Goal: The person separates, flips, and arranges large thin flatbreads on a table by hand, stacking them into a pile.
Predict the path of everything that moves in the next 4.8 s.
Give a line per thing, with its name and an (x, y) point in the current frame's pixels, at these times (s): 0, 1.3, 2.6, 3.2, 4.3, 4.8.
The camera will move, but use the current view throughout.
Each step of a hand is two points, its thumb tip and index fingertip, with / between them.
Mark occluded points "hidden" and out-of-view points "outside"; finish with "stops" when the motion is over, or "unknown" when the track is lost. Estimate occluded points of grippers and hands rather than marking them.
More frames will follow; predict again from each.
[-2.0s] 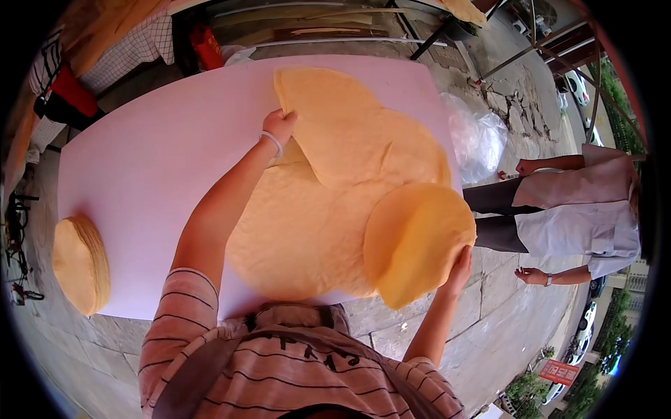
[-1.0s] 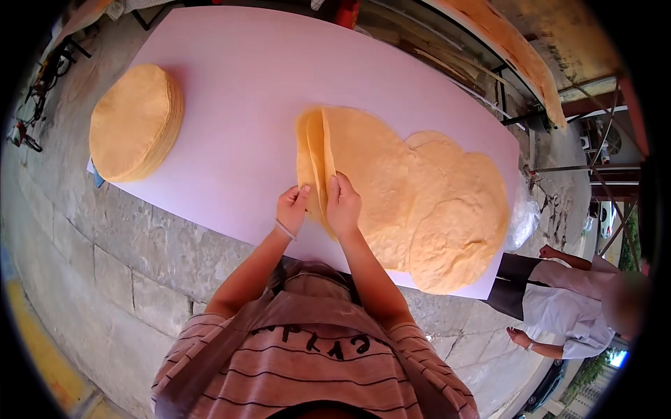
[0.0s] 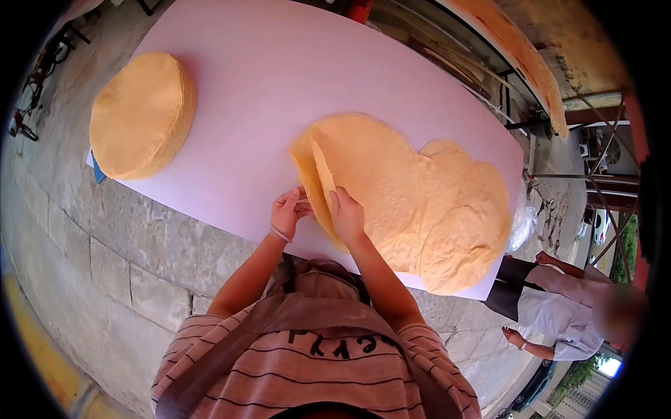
bunch of thin round flatbreads: (351, 180) (358, 179) (354, 182) (357, 176) (351, 193) (364, 205)
left hand: (296, 191)/(306, 191) (316, 190)/(318, 193) (313, 200)/(321, 197) (321, 203)/(322, 204) (291, 191)/(282, 185) (316, 234)/(323, 231)
right hand: (331, 194)/(333, 196) (326, 202)/(328, 202) (339, 205)/(343, 197) (341, 214)/(337, 202) (390, 241)/(389, 242) (401, 251)/(401, 243)

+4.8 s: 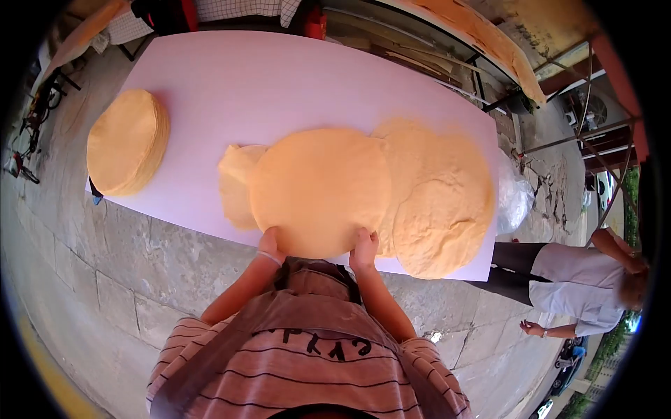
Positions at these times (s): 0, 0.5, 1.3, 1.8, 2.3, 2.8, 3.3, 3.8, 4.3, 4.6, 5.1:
bunch of thin round flatbreads: (320, 192) (340, 199) (111, 136) (122, 143) stops
thin round flatbread: (237, 186) (237, 186) (237, 186) (237, 186) (276, 182) (301, 180) (321, 181) (327, 196) (259, 189) (240, 192) (242, 217)
thin round flatbread: hidden hidden hidden hidden (441, 223) (441, 223) (441, 223) (441, 223) (410, 221) (248, 153) (274, 171)
left hand: (276, 224)/(285, 222) (264, 212)/(261, 196) (86, 176)/(89, 180) (94, 189)/(99, 191) (226, 200)/(225, 205) (269, 208)/(257, 208) (251, 187)/(241, 177) (294, 216)/(296, 209) (214, 193)/(206, 175) (263, 261)/(272, 240) (200, 197)/(217, 193)
right hand: (360, 227)/(359, 221) (404, 186)/(403, 178) (133, 137)/(137, 139) (158, 145)/(164, 148) (300, 185)/(327, 174) (349, 191)/(364, 193) (377, 189)/(378, 191) (398, 255)/(409, 248) (407, 199)/(406, 199) (227, 137)/(226, 141) (307, 202)/(307, 203)

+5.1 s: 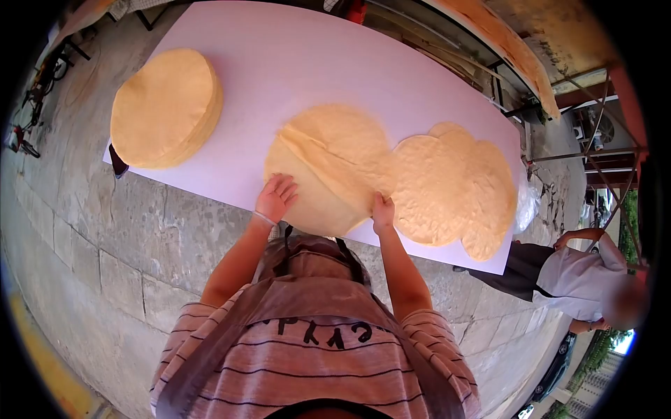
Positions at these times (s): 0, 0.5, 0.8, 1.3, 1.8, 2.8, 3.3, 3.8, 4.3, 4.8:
thin round flatbread: (309, 199) (309, 199) (309, 199) (319, 195) (316, 198) (325, 176) (285, 114) (115, 33) (153, 108) (150, 104)
thin round flatbread: (338, 155) (348, 156) (344, 167) (335, 167) (327, 168) (328, 171) (291, 115) (121, 31) (157, 107) (154, 106)
left hand: (269, 175)/(283, 173) (299, 157)/(325, 154) (290, 175)/(291, 172) (285, 159)/(280, 161) (274, 173)/(268, 169) (281, 190)/(271, 183) (223, 146)/(230, 136) (78, 75)/(85, 61) (119, 157)/(124, 142) (127, 105)/(126, 90)
right hand: (376, 190)/(374, 190) (388, 180)/(381, 173) (376, 209)/(371, 208) (367, 207)/(369, 213) (344, 164)/(346, 160) (330, 118)/(334, 113) (325, 57)/(330, 61) (187, 1)/outside (203, 107)/(196, 104) (186, 99)/(184, 92)

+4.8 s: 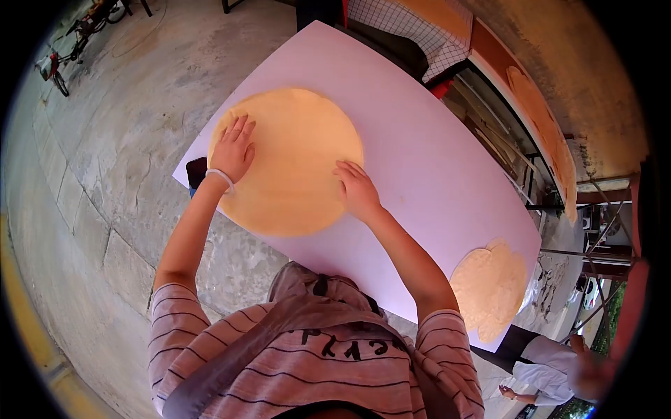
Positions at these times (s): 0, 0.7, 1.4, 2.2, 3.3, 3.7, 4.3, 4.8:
bunch of thin round flatbreads: hidden (491, 295) (505, 313) (506, 304) (502, 308) (520, 316) (522, 316) (498, 306)
thin round flatbread: hidden hidden hidden (513, 312) (539, 307) (492, 297) hidden hidden
left hand: (250, 146)/(252, 124) (310, 164)/(308, 132) (452, 292)/(448, 288) (454, 296)/(452, 295) (451, 295)/(449, 293) (473, 294)/(474, 295) (475, 296)/(476, 298) (454, 288)/(451, 286)
right hand: (339, 184)/(336, 172) (384, 204)/(397, 190) (511, 307)/(509, 304) (463, 309)/(466, 304) (552, 310)/(552, 307) (481, 305)/(482, 299) (489, 304)/(482, 305) (522, 326)/(520, 315)

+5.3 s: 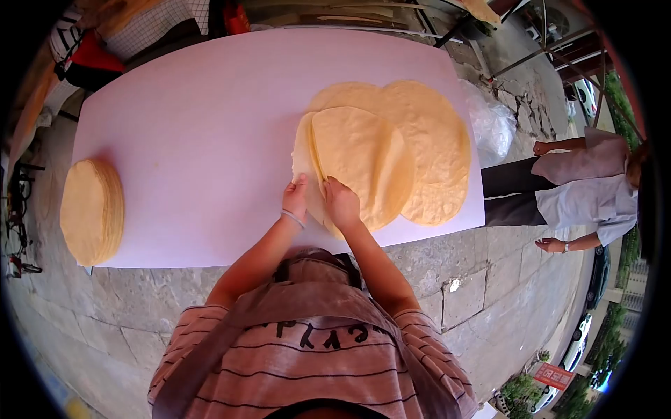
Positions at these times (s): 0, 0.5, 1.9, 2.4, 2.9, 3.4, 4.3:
bunch of thin round flatbreads: (341, 173) (328, 175) (370, 133) (361, 129) (315, 139) (346, 132) (310, 147)
thin round flatbread: (435, 155) (409, 167) (386, 124) hidden hidden hidden hidden
thin round flatbread: hidden hidden hidden (433, 119) (364, 125) (362, 124) hidden
left hand: (302, 176)/(310, 175) (280, 180)/(285, 181) (327, 136)/(328, 141) (314, 134)/(318, 133) (288, 146)/(299, 145) (320, 144)/(318, 145) (277, 155)/(282, 153)
right hand: (325, 183)/(328, 183) (452, 168)/(433, 155) (350, 146)/(352, 136) (468, 117)/(451, 109) (329, 139)/(330, 133) (326, 142)/(328, 142) (291, 154)/(292, 150)

